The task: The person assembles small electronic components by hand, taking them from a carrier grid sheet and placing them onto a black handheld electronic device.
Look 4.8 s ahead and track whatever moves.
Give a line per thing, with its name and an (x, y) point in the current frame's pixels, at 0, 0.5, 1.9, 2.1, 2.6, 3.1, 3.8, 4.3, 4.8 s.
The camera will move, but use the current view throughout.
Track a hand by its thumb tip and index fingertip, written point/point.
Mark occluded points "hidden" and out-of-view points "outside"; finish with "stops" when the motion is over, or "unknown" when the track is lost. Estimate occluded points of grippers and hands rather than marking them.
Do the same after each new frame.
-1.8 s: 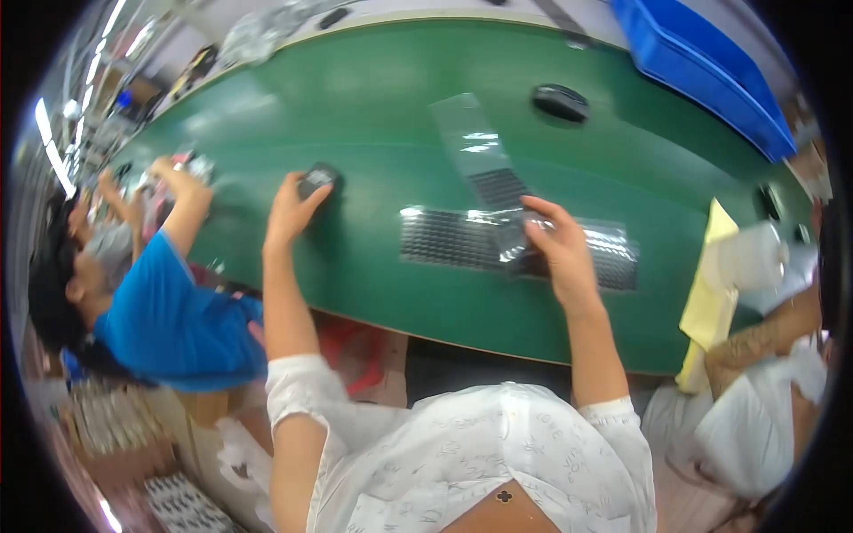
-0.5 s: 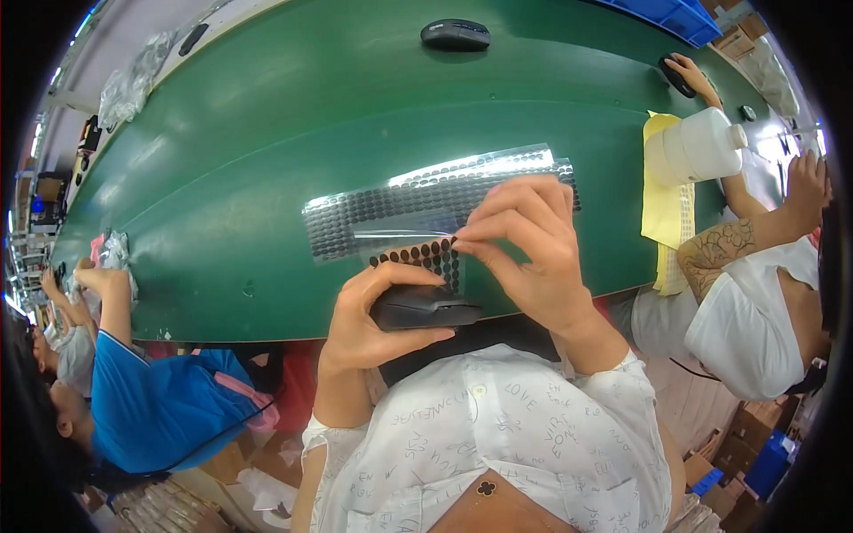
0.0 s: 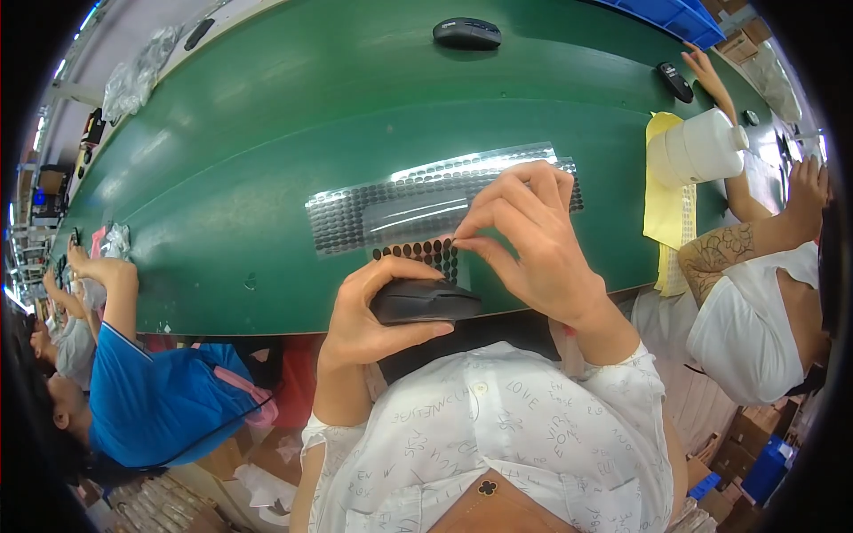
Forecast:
black computer mouse: (425, 302) (420, 297) (423, 247) (423, 247) (428, 255) (428, 256) (433, 298) (426, 290) (421, 242)
clear sheet of black adhesive pads: (420, 253) (416, 250) (459, 290) (458, 291) (465, 295) (464, 297) (421, 260) (416, 250) (458, 248)
left hand: (447, 329)/(431, 278) (442, 327)/(424, 270) (448, 257)/(426, 221) (449, 256)/(427, 220) (446, 256)/(428, 225) (447, 258)/(430, 229) (446, 309)/(452, 264) (442, 310)/(438, 259) (402, 238)/(407, 218)
right hand: (468, 242)/(474, 234) (463, 238)/(472, 225) (431, 231)/(442, 223) (430, 232)/(443, 225) (431, 223)/(436, 208) (429, 217)/(435, 207) (467, 244)/(464, 236) (466, 243)/(462, 230) (443, 247)/(449, 239)

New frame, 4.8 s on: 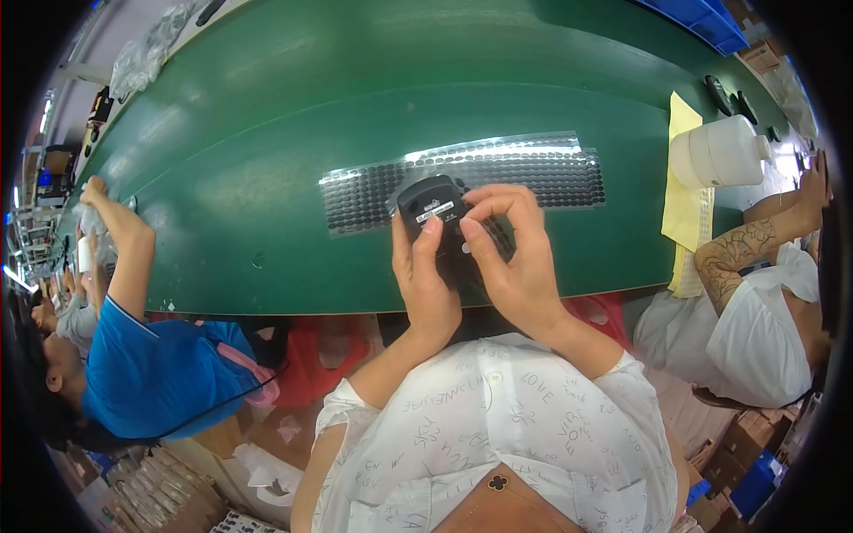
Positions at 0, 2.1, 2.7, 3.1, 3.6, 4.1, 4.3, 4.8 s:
black computer mouse: (441, 224) (455, 234) (448, 237) (444, 232) (459, 259) (465, 270) (472, 278) (472, 280)
clear sheet of black adhesive pads: (480, 233) (429, 201) (425, 203) (429, 199) (445, 211) (460, 219) (467, 227) (456, 232)
left hand: (422, 219)/(427, 199) (476, 244)/(455, 221) (470, 240)/(454, 221) (465, 233)/(453, 219) (468, 277)/(451, 228) (466, 289)/(453, 228) (482, 298)/(468, 229) (489, 299)/(488, 247)
right hand: (466, 231)/(472, 222) (459, 224)/(467, 214) (450, 214)/(456, 209) (452, 204)/(458, 194) (469, 205)/(456, 194) (490, 212)/(478, 198) (488, 218)/(479, 203) (490, 219)/(484, 206)

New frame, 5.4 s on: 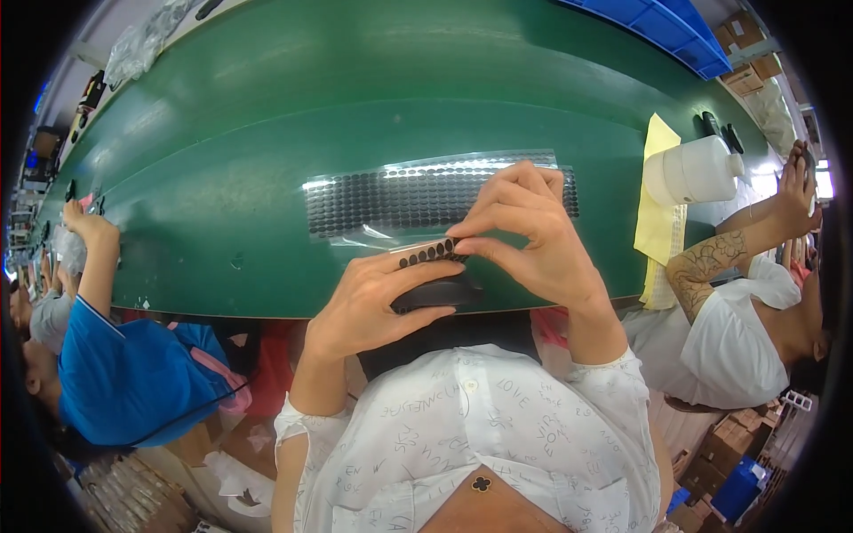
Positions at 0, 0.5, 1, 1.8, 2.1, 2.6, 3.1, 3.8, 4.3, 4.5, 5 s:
black computer mouse: (437, 294) (434, 290) (419, 241) (424, 253) (423, 250) (419, 244) (418, 244) (421, 255) (435, 275) (441, 283) (442, 286)
clear sheet of black adhesive pads: (426, 253) (426, 253) (415, 211) (422, 213) (415, 202) (410, 197) (406, 197) (411, 203) (422, 225) (424, 236) (423, 247)
left hand: (443, 309)/(453, 265) (442, 308)/(449, 264) (426, 250)/(411, 215) (436, 255)/(432, 213) (438, 250)/(429, 204) (440, 246)/(429, 201) (439, 247)/(426, 201) (439, 257)/(428, 210) (449, 287)/(443, 232) (456, 303)/(457, 245) (452, 308)/(458, 253)
right hand: (467, 250)/(462, 236) (467, 245)/(477, 236) (472, 211)/(481, 205) (446, 217)/(451, 210) (441, 216)/(449, 209) (436, 215)/(447, 212) (436, 216)/(446, 212) (430, 215)/(436, 209) (454, 207)/(452, 201) (457, 225)/(453, 214) (468, 240)/(466, 230)

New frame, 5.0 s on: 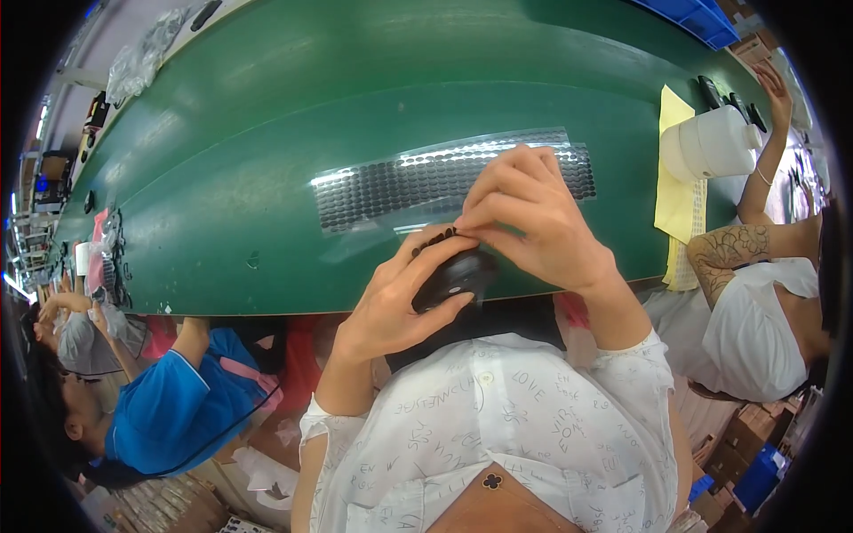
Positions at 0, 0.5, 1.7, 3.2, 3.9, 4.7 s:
black computer mouse: (453, 277) (430, 234) (434, 232) (435, 235) (434, 225) (445, 55)
clear sheet of black adhesive pads: (432, 239) (456, 218) (404, 193) (406, 194) (414, 192) (434, 105)
left hand: (465, 299)/(467, 242) (451, 228)/(411, 187) (462, 234)/(435, 200) (466, 233)/(439, 199) (459, 227)/(435, 193) (426, 49)/(405, 67)
right hand: (477, 228)/(473, 220) (475, 222)/(485, 211) (442, 225)/(452, 216) (440, 221)/(446, 211) (436, 200)/(442, 191) (480, 155)/(466, 139)

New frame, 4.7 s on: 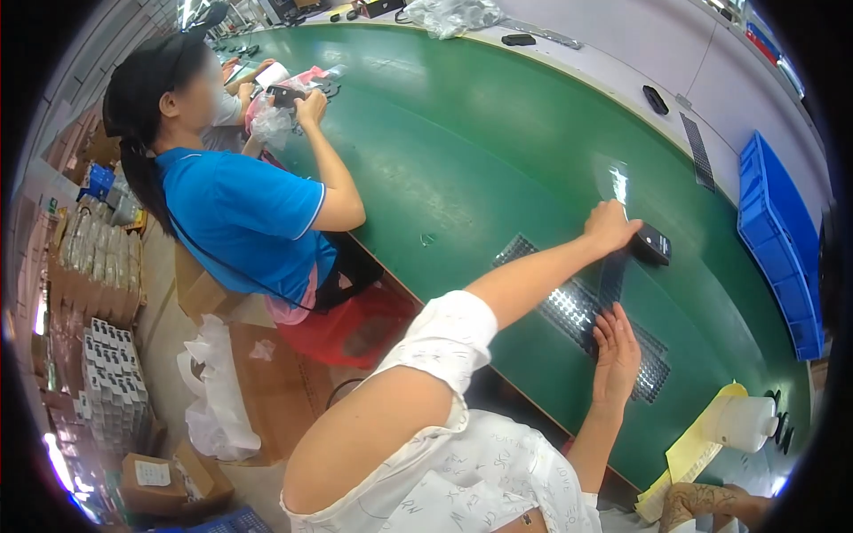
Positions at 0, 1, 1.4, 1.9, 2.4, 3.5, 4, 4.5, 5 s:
black computer mouse: (648, 243) (678, 265) (702, 271) stops
black computer mouse: (285, 97) (285, 97) (285, 97) (285, 97) (474, 169) (587, 354) (590, 350) (611, 319) (613, 323)
clear sheet of black adhesive pads: (613, 266) (578, 317) (586, 316) (599, 323) (595, 334) (572, 339) (576, 343) (559, 367) (559, 383)
left hand: (641, 228)/(618, 226) (590, 313)/(603, 263) (603, 310)/(608, 251) (520, 262)/(521, 239) (479, 172)/(454, 152) (536, 381)/(572, 353) (545, 384)/(571, 352) (565, 350)/(567, 322) (566, 356)/(569, 325)
right hand: (621, 322)/(617, 306) (672, 256)/(689, 237) (616, 315)/(632, 292) (618, 328)/(642, 309) (621, 337)/(645, 318) (593, 351)/(601, 345) (592, 354)/(604, 349) (604, 340)/(612, 339) (586, 338)/(591, 339)

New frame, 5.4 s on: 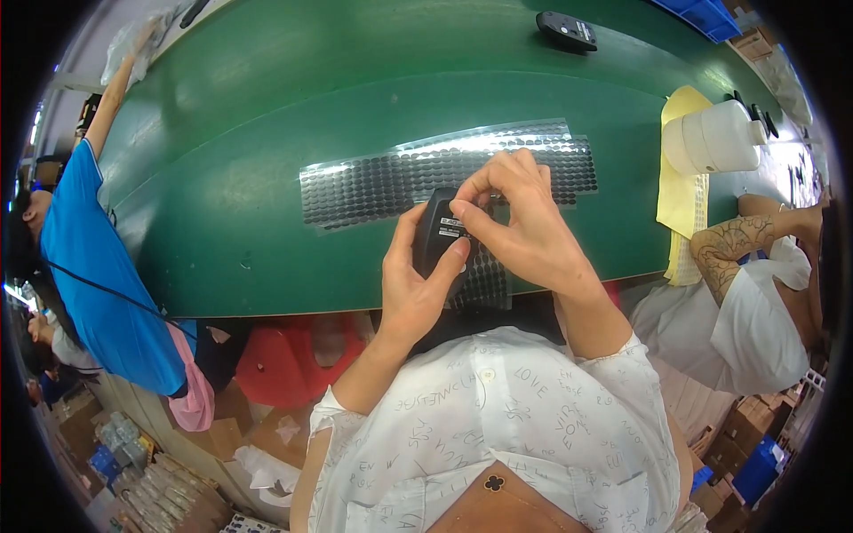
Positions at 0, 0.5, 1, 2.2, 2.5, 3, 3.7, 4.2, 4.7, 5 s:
black computer mouse: (443, 235) (445, 234) (450, 227) (462, 251) (458, 248) (428, 189) (423, 221) (437, 203) (427, 217) (426, 223)
clear sheet of black adhesive pads: (482, 273) (483, 276) (484, 274) (455, 218) (448, 217) (462, 169) (413, 175) stops
left hand: (464, 244)/(441, 207) (467, 245)/(444, 207) (461, 239)/(437, 205) (469, 278)/(476, 228) (465, 275)/(465, 225) (427, 202)/(412, 175) (450, 228)/(422, 194) stops
right hand: (459, 210)/(468, 207) (460, 210)/(469, 207) (447, 197)/(450, 187) (491, 215)/(495, 207) (480, 213)/(485, 205) (471, 197)/(475, 196) (442, 213)/(449, 203) stops

